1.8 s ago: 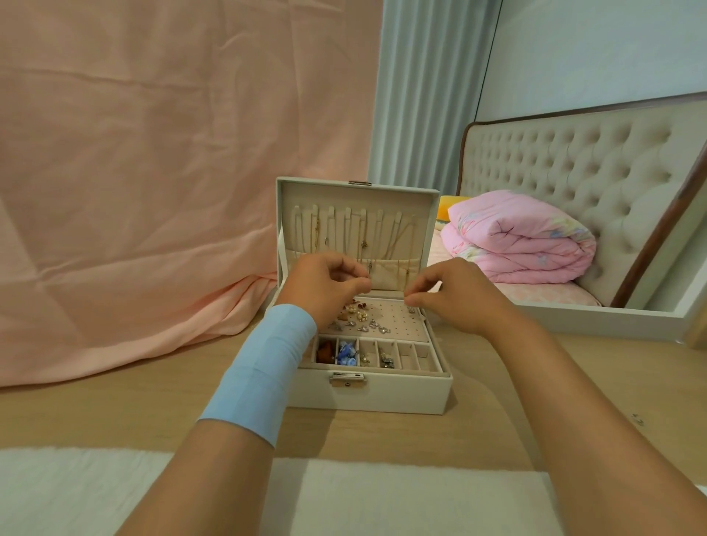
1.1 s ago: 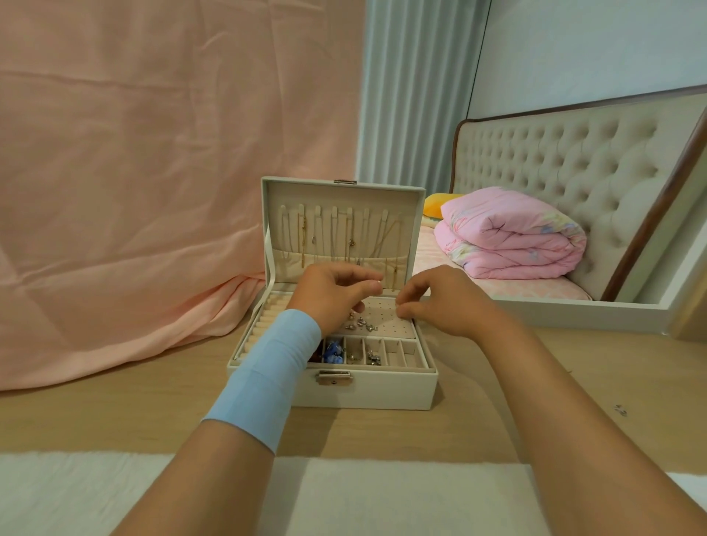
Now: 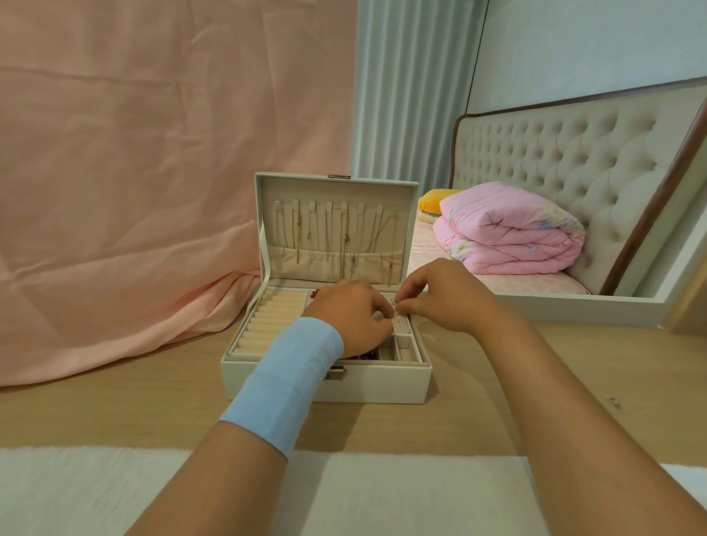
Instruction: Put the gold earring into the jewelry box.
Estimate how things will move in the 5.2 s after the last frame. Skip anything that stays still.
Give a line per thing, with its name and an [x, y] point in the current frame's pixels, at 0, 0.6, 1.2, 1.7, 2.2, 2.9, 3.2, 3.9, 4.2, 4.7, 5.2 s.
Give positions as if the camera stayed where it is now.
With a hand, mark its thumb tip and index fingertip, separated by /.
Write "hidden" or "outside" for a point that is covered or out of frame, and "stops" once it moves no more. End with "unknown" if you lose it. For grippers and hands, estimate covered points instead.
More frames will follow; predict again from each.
small silver stud earring: hidden hidden [536, 384] [536, 384] [541, 369] [465, 325] [402, 293] [343, 265] [354, 246] [359, 283] [381, 279]
small silver stud earring: hidden hidden [532, 385] [532, 375] [532, 366] [440, 317] [392, 291] [336, 265] [348, 247] [341, 260] [346, 261]
left hand: [388, 316]/[396, 314] [388, 317]/[394, 317] [448, 315]/[457, 309] [513, 376]/[521, 367] [529, 368]/[526, 372] [444, 309]/[453, 300] [396, 289]/[401, 292] [339, 264]/[343, 268] [352, 244]/[354, 251] [338, 257]/[339, 258] [345, 261]/[343, 263]
right hand: [397, 308]/[396, 309] [397, 309]/[394, 311] [489, 325]/[475, 322] [536, 382]/[525, 373] [541, 370]/[536, 375] [468, 329]/[459, 317] [397, 302]/[395, 291] [341, 262]/[344, 278] [358, 246]/[354, 245] [358, 284]/[356, 281] [384, 280]/[383, 281]

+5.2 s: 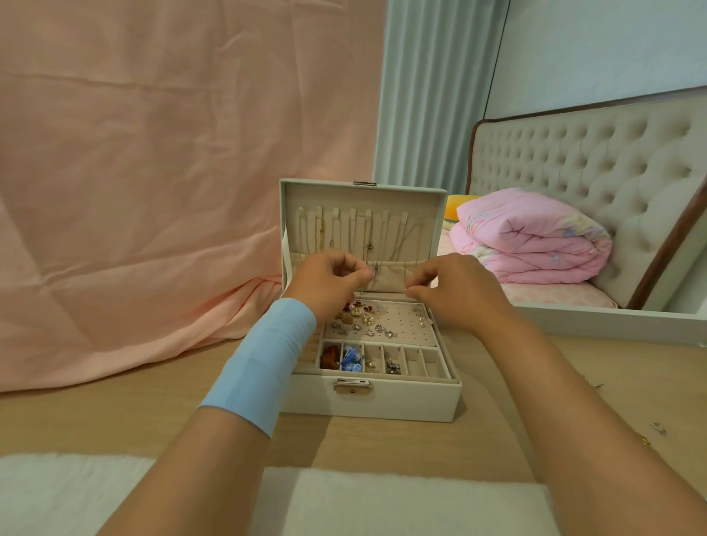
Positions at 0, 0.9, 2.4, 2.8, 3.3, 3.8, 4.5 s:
small silver stud earring: [407, 290] [409, 302] [407, 305] [419, 312] stops
small silver stud earring: [371, 271] [381, 278] [396, 311] [396, 287] [398, 267] [408, 308] hidden
left hand: [369, 270]/[367, 272] [383, 277]/[381, 281] [391, 306]/[399, 305] [395, 291]/[398, 280] [406, 264]/[403, 263] [393, 310]/[407, 313] [408, 308]/[414, 304]
right hand: [408, 290]/[408, 291] [414, 299]/[413, 305] [406, 306]/[406, 308] [400, 282]/[402, 283] [400, 266]/[400, 264] [408, 305]/[408, 306] [420, 285]/[423, 300]

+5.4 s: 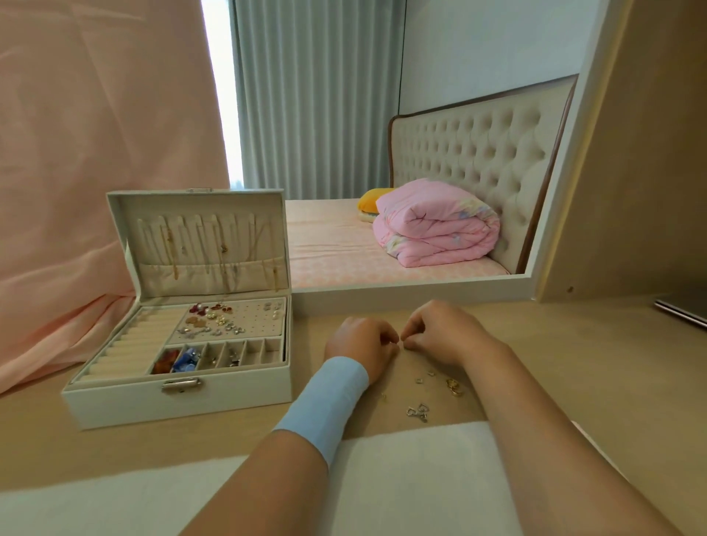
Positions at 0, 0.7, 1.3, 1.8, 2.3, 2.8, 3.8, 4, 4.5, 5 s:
silver flower stud earring: [401, 343] [355, 307] [242, 268] [231, 272] [236, 280] [260, 320] [263, 325] stops
silver flower stud earring: [395, 341] [347, 309] [232, 268] [220, 273] [226, 279] [225, 284] [238, 271] [241, 279] [260, 324] [262, 325]
left hand: [396, 338]/[398, 335] [347, 310]/[353, 305] [226, 267]/[232, 266] [212, 271]/[216, 267] [221, 276]/[226, 292] [220, 282]/[218, 287] [226, 270]/[230, 272] [232, 276]/[238, 283] [248, 324]/[254, 325] [251, 315]/[260, 313]
right hand: [405, 340]/[399, 340] [359, 302]/[354, 305] [232, 276]/[229, 266] [224, 268]/[218, 269] [228, 290]/[219, 272] [248, 323]/[247, 319] [240, 279]/[231, 264] [242, 287]/[233, 276] [257, 328]/[256, 327] [273, 314]/[254, 324]

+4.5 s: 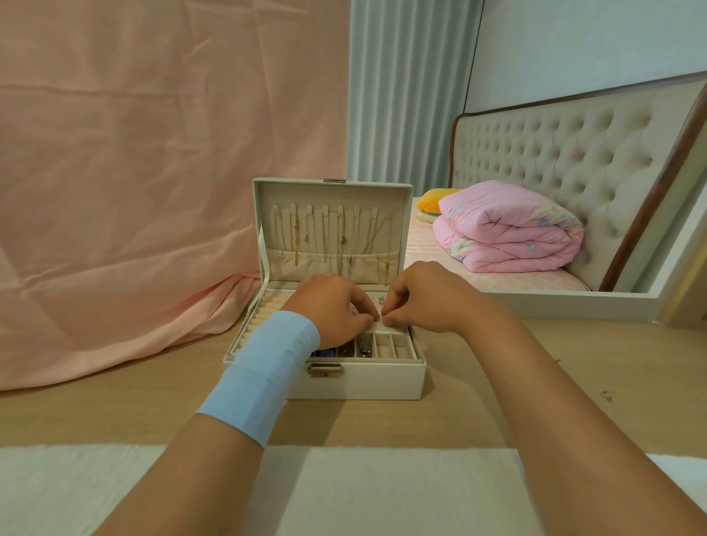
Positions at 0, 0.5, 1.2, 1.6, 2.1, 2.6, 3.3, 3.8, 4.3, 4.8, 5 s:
tiny stud earring: hidden hidden [523, 416] [526, 412] [530, 407] [539, 399] [502, 326] [403, 262] [371, 266] [382, 299] [382, 300]
tiny stud earring: hidden hidden hidden hidden [530, 413] [527, 411] [497, 327] [400, 262] [367, 267] [362, 263] [361, 263]
left hand: [375, 316]/[381, 318] [380, 308]/[384, 307] [516, 386]/[525, 382] [500, 398]/[510, 391] [540, 416]/[523, 405] [530, 406]/[522, 401] [495, 328]/[497, 327] [400, 261]/[402, 269] [368, 267]/[373, 273] [362, 260]/[361, 266] [361, 259]/[359, 265]
right hand: [382, 321]/[383, 320] [400, 309]/[383, 317] [547, 397]/[535, 389] [526, 413]/[515, 407] [528, 408]/[526, 408] [539, 397]/[534, 396] [503, 330]/[500, 334] [405, 265]/[403, 257] [372, 269]/[370, 264] [383, 296]/[385, 299] [381, 299]/[381, 302]

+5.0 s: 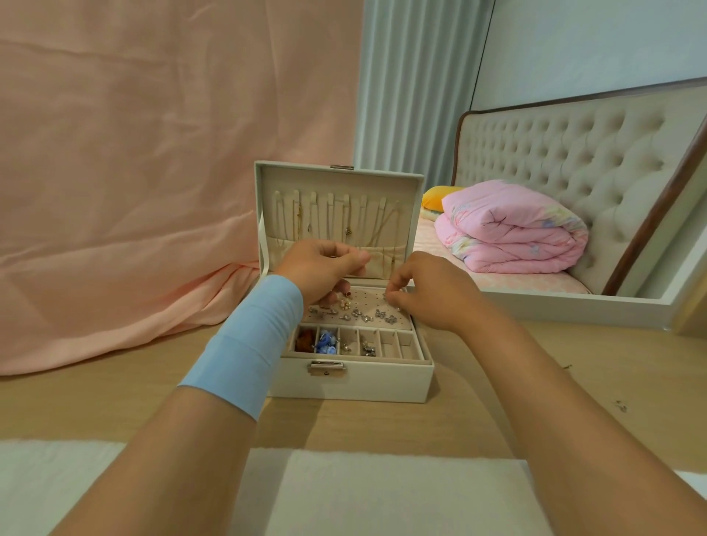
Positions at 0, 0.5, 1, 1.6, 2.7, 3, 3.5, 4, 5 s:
tiny stud earring: [368, 255] [369, 260] [377, 254] [388, 297] [394, 299] hidden hidden hidden hidden
silver bow earring: [574, 440] [574, 440] [574, 440] [574, 440] [574, 440] [574, 440] [570, 443] [562, 445] [418, 310]
silver bow earring: [564, 440] [564, 440] [564, 440] [564, 440] [564, 440] [564, 440] [564, 442] [546, 437] [401, 323]
left hand: [368, 251]/[365, 258] [371, 260]/[368, 252] [380, 244]/[377, 249] [368, 296]/[385, 300] [382, 298]/[395, 300] [474, 329]/[480, 333] [583, 448]/[572, 433] [556, 439]/[553, 436] [404, 331]/[408, 328]
right hand: [386, 295]/[386, 298] [386, 276]/[383, 280] [375, 260]/[379, 251] [391, 294]/[387, 297] [408, 288]/[391, 290] [502, 325]/[487, 324] [588, 447]/[563, 426] [577, 445]/[577, 440] [429, 314]/[423, 311]

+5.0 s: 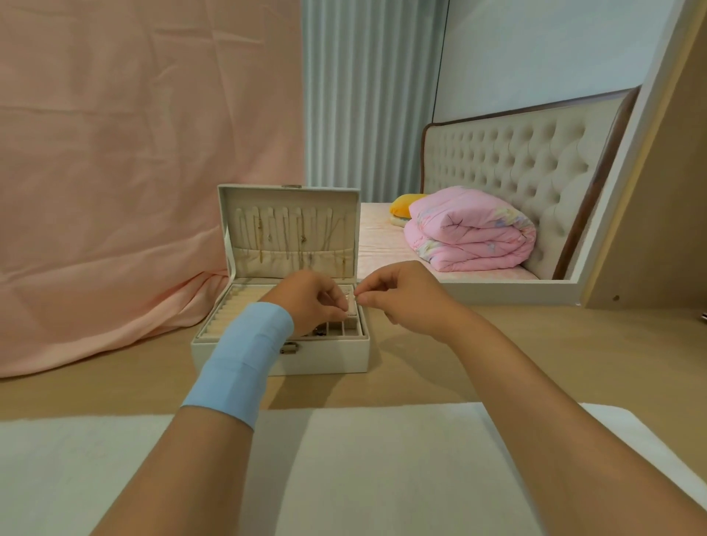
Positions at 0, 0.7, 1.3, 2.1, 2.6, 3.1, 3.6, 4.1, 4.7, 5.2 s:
silver bow earring: [357, 297] [329, 305] [332, 310] [334, 323] [335, 332] stops
silver bow earring: [346, 309] [323, 299] [329, 302] [332, 322] [333, 334] stops
small gold stud earring: [485, 336] [485, 336] [485, 336] [485, 336] [485, 336] [485, 326] [433, 292] [335, 265] [303, 246] [318, 253]
small gold stud earring: [476, 333] [476, 333] [476, 333] [476, 333] [476, 333] [478, 329] [426, 293] [332, 266] [300, 247] [309, 256]
left hand: [344, 314]/[347, 311] [326, 299]/[328, 289] [333, 307]/[333, 293] [424, 316]/[432, 318] [467, 322]/[475, 316] [475, 322]/[473, 324] [426, 297]/[425, 299] [331, 264]/[337, 267] [301, 246]/[307, 252] [308, 255]/[310, 259]
right hand: [361, 298]/[356, 296] [335, 305]/[329, 302] [334, 310]/[331, 304] [459, 307]/[450, 305] [485, 332]/[478, 327] [481, 319]/[478, 326] [431, 296]/[429, 291] [338, 265]/[337, 263] [307, 246]/[305, 244] [321, 256]/[319, 253]

